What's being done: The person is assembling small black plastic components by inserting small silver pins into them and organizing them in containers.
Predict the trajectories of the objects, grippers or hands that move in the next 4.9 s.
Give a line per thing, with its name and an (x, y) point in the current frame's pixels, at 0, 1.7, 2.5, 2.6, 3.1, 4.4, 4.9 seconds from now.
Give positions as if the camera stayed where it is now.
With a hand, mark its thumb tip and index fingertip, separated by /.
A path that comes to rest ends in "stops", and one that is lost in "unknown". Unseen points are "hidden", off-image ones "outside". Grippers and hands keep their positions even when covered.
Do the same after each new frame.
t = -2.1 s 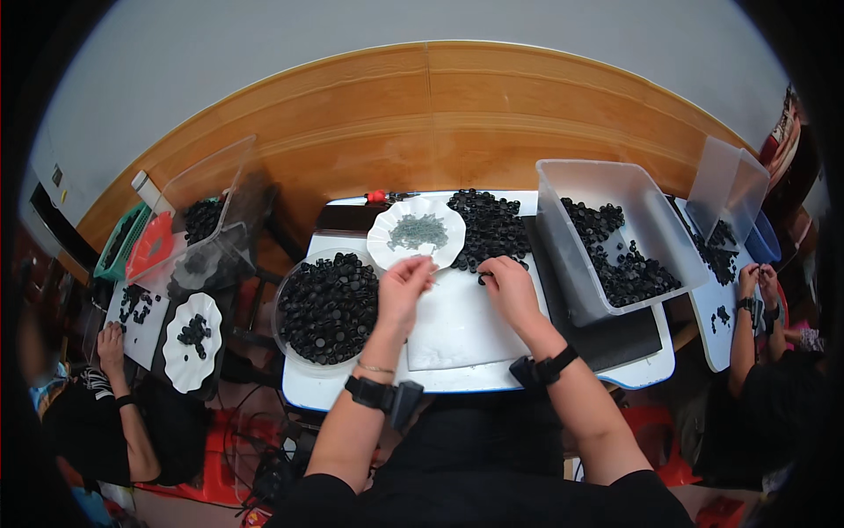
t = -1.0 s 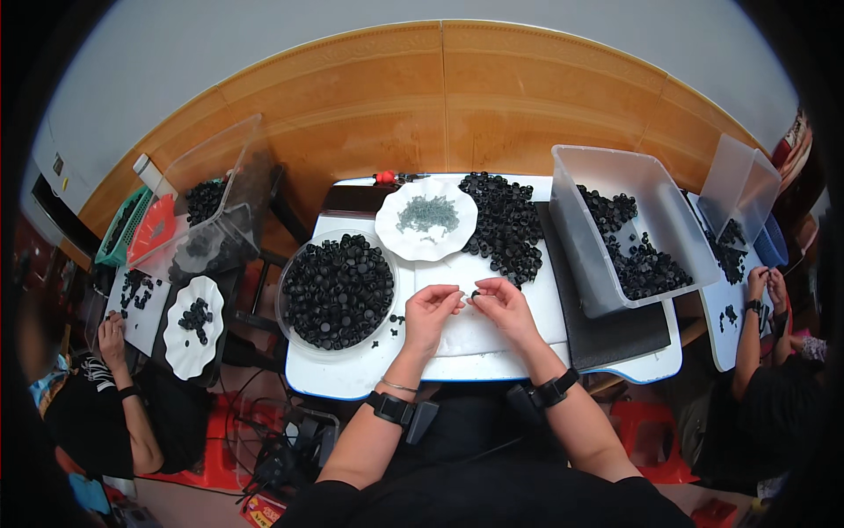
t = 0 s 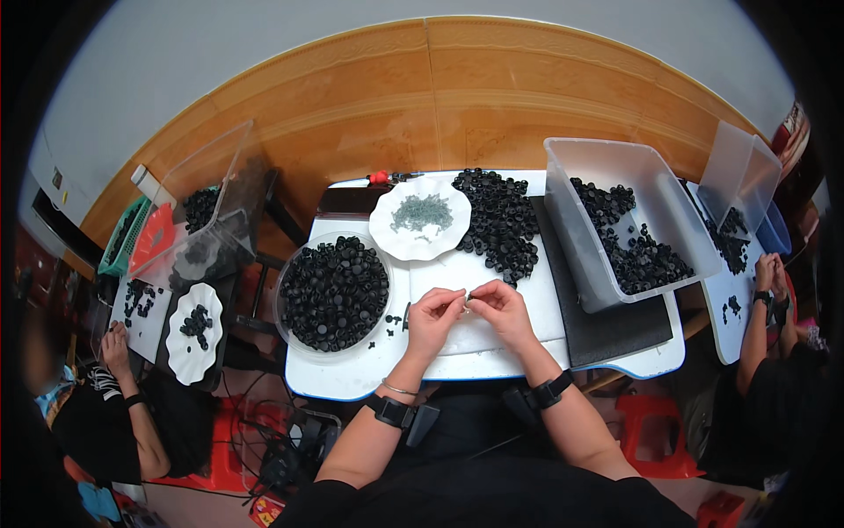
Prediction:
round black plastic cap: hidden (459, 315) (459, 317) (459, 318) (462, 326) stops
left hand: (459, 300)/(463, 292) (450, 319)/(457, 302) (452, 320)/(457, 304) (450, 321)/(457, 306) (452, 329)/(463, 313) (456, 329)/(464, 315) (456, 332)/(449, 325)

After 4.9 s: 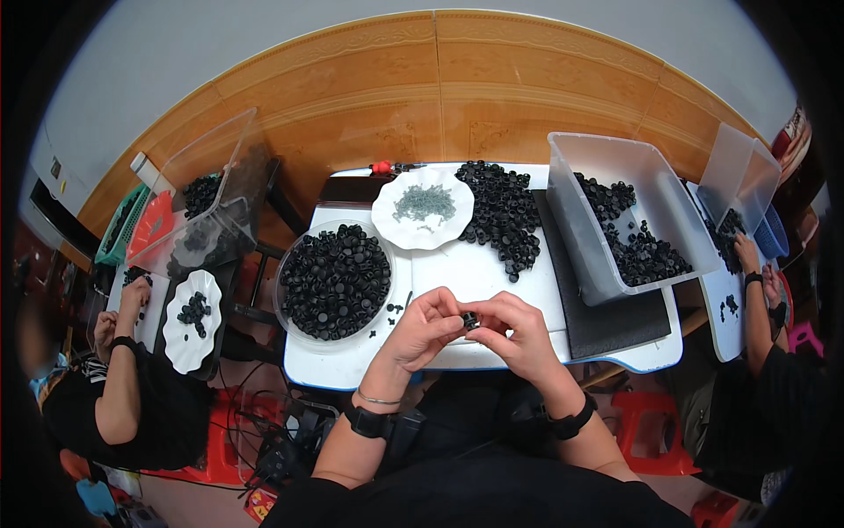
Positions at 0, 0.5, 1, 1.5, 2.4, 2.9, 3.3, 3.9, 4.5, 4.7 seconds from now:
round black plastic cap: (470, 319) (472, 320) (477, 315) (483, 314) (447, 329) hidden hidden hidden hidden hidden
left hand: (459, 320)/(452, 313) (464, 320)/(450, 312) (468, 330)/(472, 297) (482, 336)/(484, 294) (436, 328)/(441, 306) (329, 247)/(321, 244) (433, 236)/(436, 235) (444, 262)/(444, 260) (465, 312)/(466, 307) (462, 309)/(463, 305)
right hand: (468, 336)/(466, 306) (468, 337)/(468, 312) (473, 330)/(475, 310) (478, 323)/(481, 307) (443, 343)/(442, 318) (494, 295)/(492, 286) (495, 295)/(494, 292) (506, 286)/(505, 280) (506, 276)/(507, 266) (502, 273)/(502, 264)

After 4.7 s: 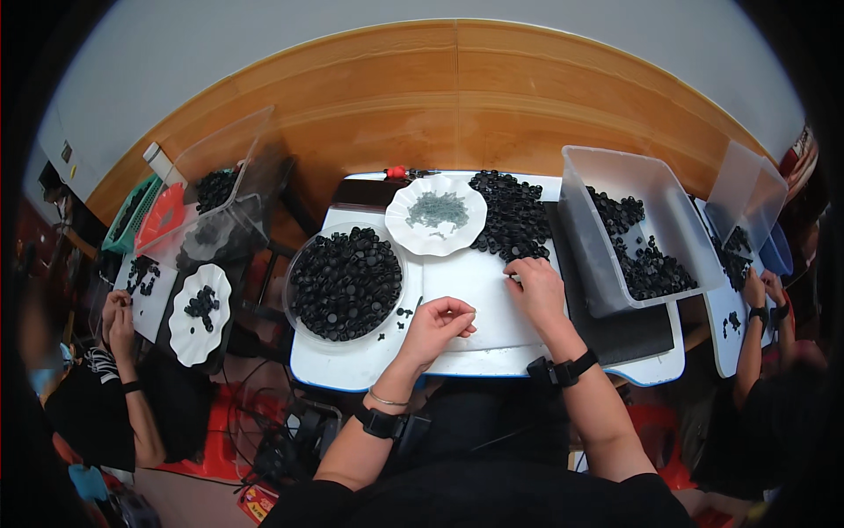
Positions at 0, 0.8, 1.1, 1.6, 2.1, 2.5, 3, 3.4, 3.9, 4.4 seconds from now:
small black plastic insert: (514, 277) (488, 312) (490, 313) (495, 319) (507, 320) (516, 315) (523, 312) (528, 309) (542, 306) (518, 315)
round black plastic cap: hidden (518, 283) (518, 283) (518, 283) (518, 283) (518, 283) (518, 283) (518, 282) (513, 284) (498, 309)
left hand: (471, 316)/(473, 312) (476, 315)/(476, 305) (478, 316)/(474, 309) (482, 318)/(481, 312) (499, 316)/(502, 313) (510, 309)/(511, 303) (515, 307)/(515, 302) (520, 292)/(522, 283) (507, 284)/(506, 285) (486, 302)/(494, 294)
right hand: (511, 282)/(512, 273) (491, 319)/(494, 305) (493, 320)/(494, 307) (498, 325)/(498, 314) (509, 327)/(510, 315) (519, 320)/(520, 311) unknown

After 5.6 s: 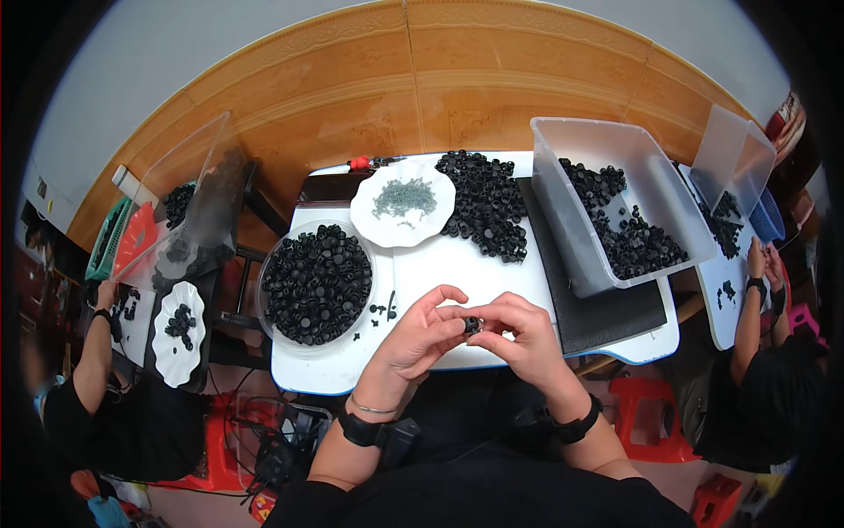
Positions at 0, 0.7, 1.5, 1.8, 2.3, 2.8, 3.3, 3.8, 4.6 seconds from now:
round black plastic cap: (471, 325) (460, 338) (346, 295) hidden hidden hidden hidden hidden hidden
small black plastic insert: hidden hidden hidden hidden hidden hidden (488, 253) (470, 293) (467, 313)
small silver pin: hidden hidden hidden hidden hidden hidden hidden (459, 292) (462, 311)
left hand: (460, 321)/(463, 298) (452, 336)/(460, 299) (342, 303)/(336, 280) (349, 251)/(347, 246) (396, 218)/(400, 216) (390, 219)/(396, 214) (415, 244)/(418, 237) (448, 300)/(452, 291) (454, 313)/(454, 298)
right hand: (471, 338)/(475, 318) (459, 352)/(461, 329) (437, 331)/(434, 297) (491, 289)/(488, 276) (497, 285)/(495, 281) (501, 262)/(501, 253) (496, 253)/(494, 252) (474, 298)/(467, 285) (473, 319)/(471, 306)

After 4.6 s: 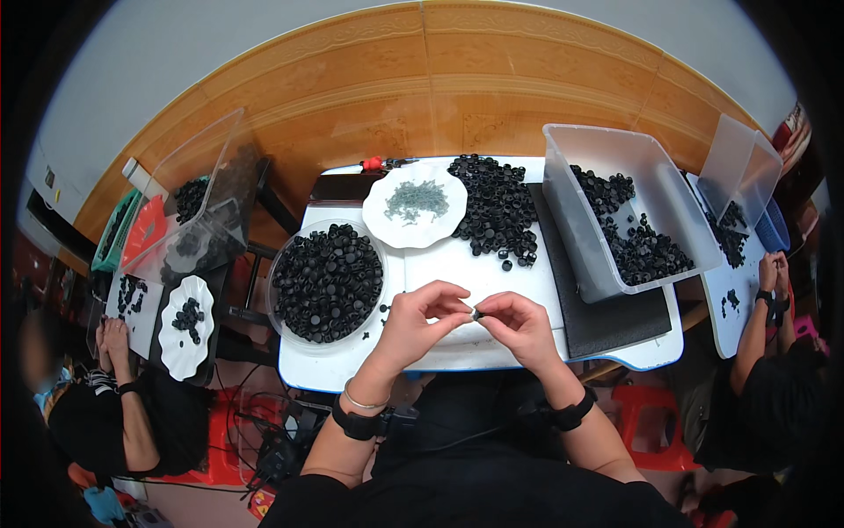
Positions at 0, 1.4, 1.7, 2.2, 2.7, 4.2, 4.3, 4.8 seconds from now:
small black plastic insert: (477, 314) (524, 291) (500, 303) (475, 319) (470, 318) (475, 333) hidden hidden
round black plastic cap: hidden (495, 281) (465, 300) (461, 310) (465, 314) (472, 333) (476, 333) (466, 341)
small silver pin: (472, 313) (519, 287) (491, 302) hidden hidden hidden hidden hidden
left hand: (464, 314)/(464, 300) (491, 288)/(495, 271) (458, 301)/(457, 295) (449, 311)/(456, 299) (453, 314)/(460, 300) (463, 328)/(455, 313) (465, 330)/(457, 312) (456, 339)/(456, 307)
right hand: (483, 321)/(481, 307) (524, 295)/(525, 285) (500, 311)/(504, 297) (479, 327)/(486, 315) (476, 326)/(482, 316) (468, 346)/(472, 325) (469, 347)/(474, 328) (461, 358)/(459, 330)

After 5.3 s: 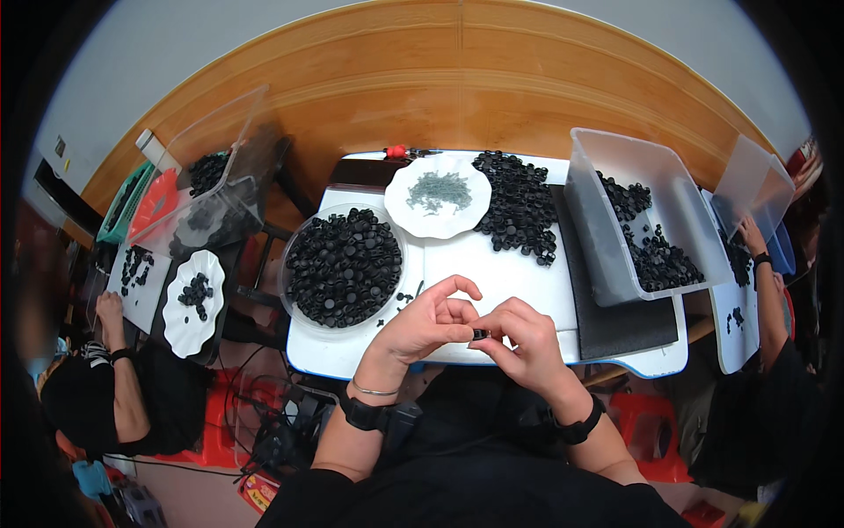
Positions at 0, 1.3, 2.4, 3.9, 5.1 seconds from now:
small black plastic insert: hidden hidden hidden (538, 262) (515, 302)
left hand: (473, 333)/(477, 297) (430, 214)/(432, 214) (449, 205)/(451, 200) (477, 289)/(483, 280) (500, 306)/(504, 280)
right hand: (473, 345)/(478, 327) (528, 290)/(527, 286) (522, 277)/(519, 274) (544, 272)/(549, 262) (518, 309)/(519, 296)

